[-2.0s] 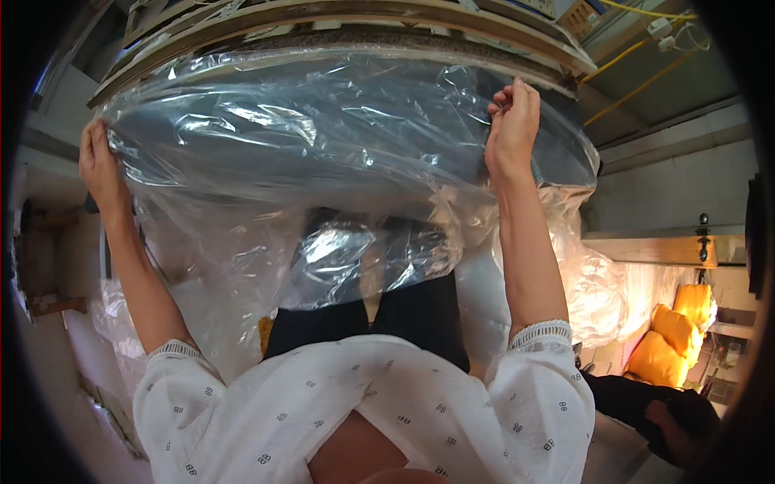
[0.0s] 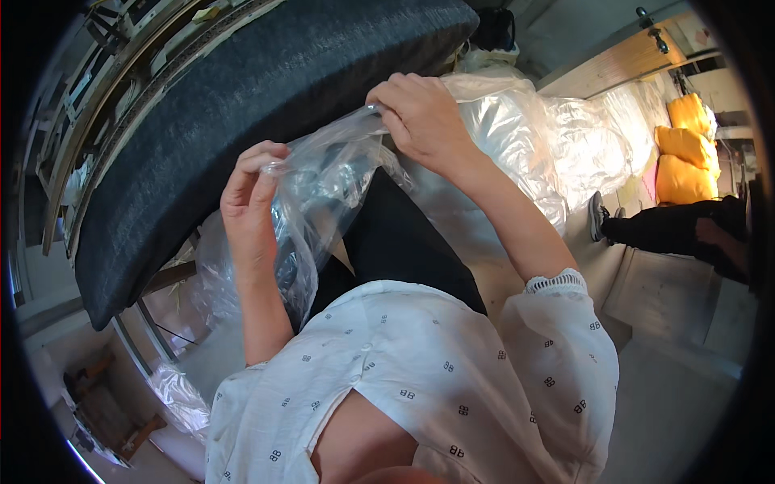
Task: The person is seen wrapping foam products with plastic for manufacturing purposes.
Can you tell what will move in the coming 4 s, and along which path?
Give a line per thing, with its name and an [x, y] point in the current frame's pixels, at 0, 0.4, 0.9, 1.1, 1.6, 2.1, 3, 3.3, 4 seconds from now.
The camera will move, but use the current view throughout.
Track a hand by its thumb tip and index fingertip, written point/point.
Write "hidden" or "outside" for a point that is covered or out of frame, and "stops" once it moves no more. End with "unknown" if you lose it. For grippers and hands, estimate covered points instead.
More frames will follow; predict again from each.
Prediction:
large clear plastic sheet: [321, 200] [274, 200] [303, 207] [299, 170] [293, 150] [255, 183] [193, 229] [195, 234] [173, 244]
left hand: [276, 172]/[279, 162] [159, 249]/[150, 224] [62, 373]/[60, 375] [74, 324]/[74, 320] [89, 309]/[89, 313] [84, 248]/[86, 244] [71, 258]/[73, 253] stops
right hand: [391, 114]/[375, 104] [392, 138]/[384, 132] [556, 97]/[548, 90] [564, 12]/[561, 3] outside outside [159, 305]/[148, 279] [172, 301]/[178, 296] [166, 323]/[172, 322]

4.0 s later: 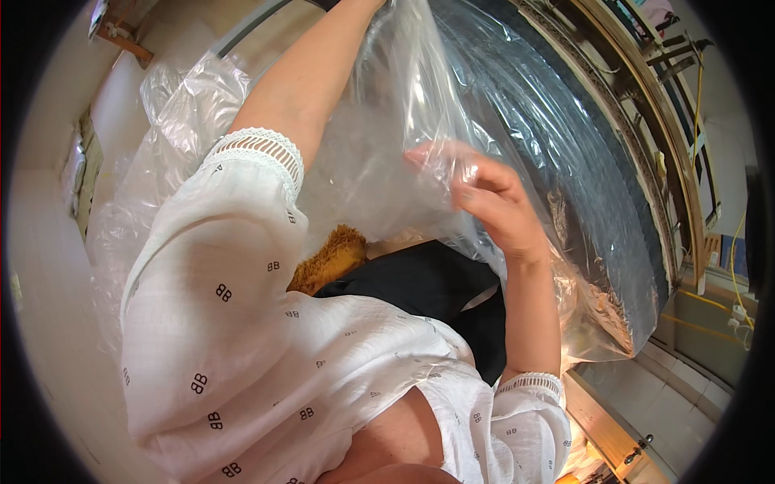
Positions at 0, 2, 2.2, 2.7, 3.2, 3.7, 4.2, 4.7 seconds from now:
large clear plastic sheet: [496, 157] [558, 263] [540, 247] [540, 241] [527, 240] [561, 212] [550, 196] [552, 187]
right hand: [450, 192]/[444, 194] [642, 356]/[653, 356] [628, 329]/[649, 326] [655, 318]/[652, 316] [642, 305]/[643, 303] [692, 312]/[691, 309] [673, 277]/[671, 277] [674, 276]/[674, 288]

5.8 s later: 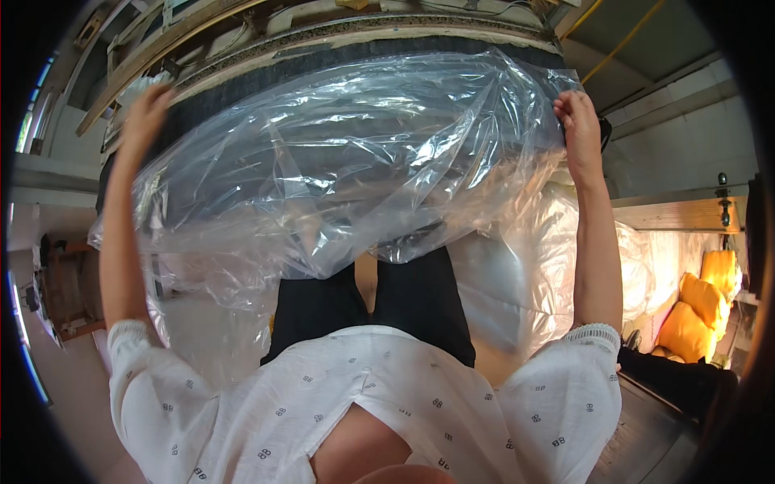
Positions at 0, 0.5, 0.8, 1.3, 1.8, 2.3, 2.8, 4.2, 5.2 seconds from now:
large clear plastic sheet: [351, 169] [394, 176] [337, 187] [301, 202] [300, 213] [355, 174] [348, 172] [328, 132] [316, 175]
left hand: [169, 94]/[167, 88] [299, 125]/[291, 113] [166, 183]/[162, 185] [192, 115]/[187, 115] [190, 103]/[182, 99] [200, 114]/[197, 106] [181, 126]/[177, 121] [185, 76]/[175, 90] [153, 172]/[148, 166]
right hand: [575, 94]/[563, 97] [518, 127]/[528, 93] [473, 124]/[485, 91] [522, 158]/[525, 139] [408, 257]/[413, 239] [528, 108]/[536, 115] [514, 100]/[516, 88] [488, 19]/[507, 20] [465, 66]/[480, 61]

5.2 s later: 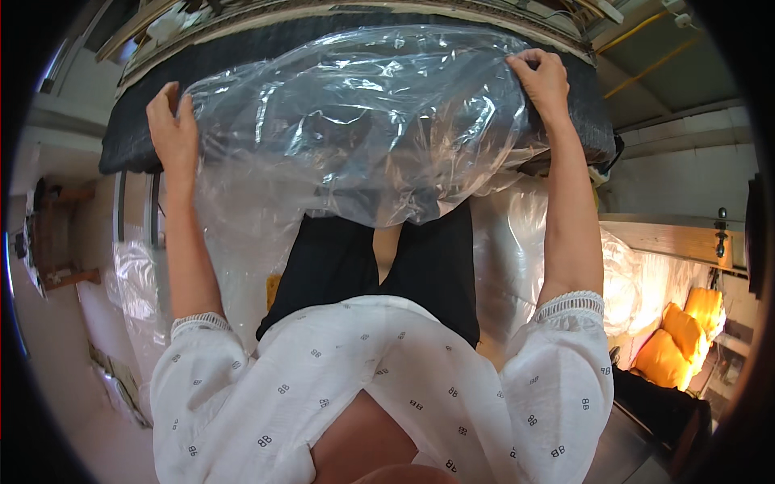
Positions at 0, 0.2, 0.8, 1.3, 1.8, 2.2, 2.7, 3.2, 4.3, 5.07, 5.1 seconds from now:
large clear plastic sheet: [357, 127] [351, 132] [290, 133] [364, 145] [380, 180] [440, 126] [382, 125] [402, 121] [378, 107] [490, 147] [490, 147]
plastic-wrapped white foam bundle: [515, 260] [515, 260] [515, 260] [515, 260] [515, 260] [515, 260] [515, 260] [515, 260] [523, 264] [565, 299] [565, 299]
left hand: [186, 96]/[180, 90] [393, 226]/[395, 187] [124, 151]/[107, 132] [413, 114]/[460, 70] [172, 18]/[177, 11] [131, 105]/[127, 108] [94, 145]/[93, 150] [214, 61]/[210, 57] [210, 39]/[194, 39] [404, 91]/[417, 67] [464, 150]/[483, 127]
right hand: [510, 59]/[522, 58] [532, 62]/[535, 63] [506, 119]/[509, 117] [494, 178]/[493, 173] [551, 272]/[551, 273] [683, 129]/[682, 124] [574, 88]/[580, 72] [576, 94]/[588, 78] [523, 249]/[519, 250] [569, 282]/[567, 281] [567, 279]/[565, 278]

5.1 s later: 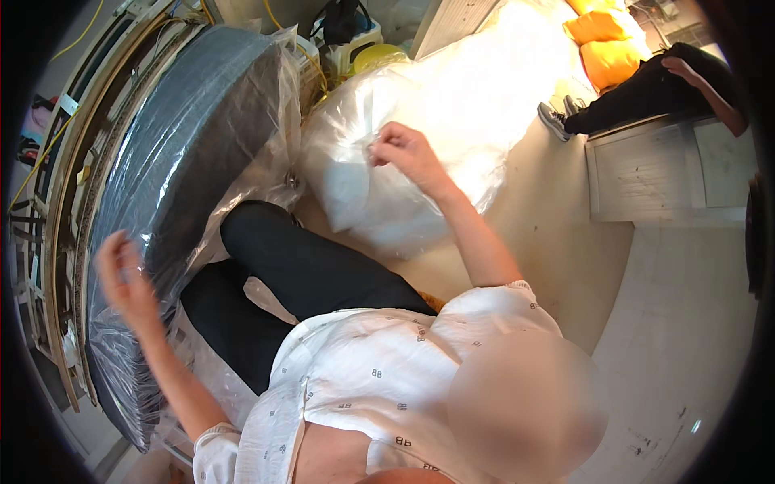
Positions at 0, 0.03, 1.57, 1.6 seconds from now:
large clear plastic sheet: [188, 200] [188, 200] [186, 331] [186, 332]
left hand: [124, 263]/[112, 246] [169, 236]/[157, 213] [161, 427]/[154, 424] [150, 418]/[144, 415]
right hand: [374, 149]/[375, 150] [367, 152]/[368, 153] [148, 321]/[120, 315] [149, 319]/[121, 313]

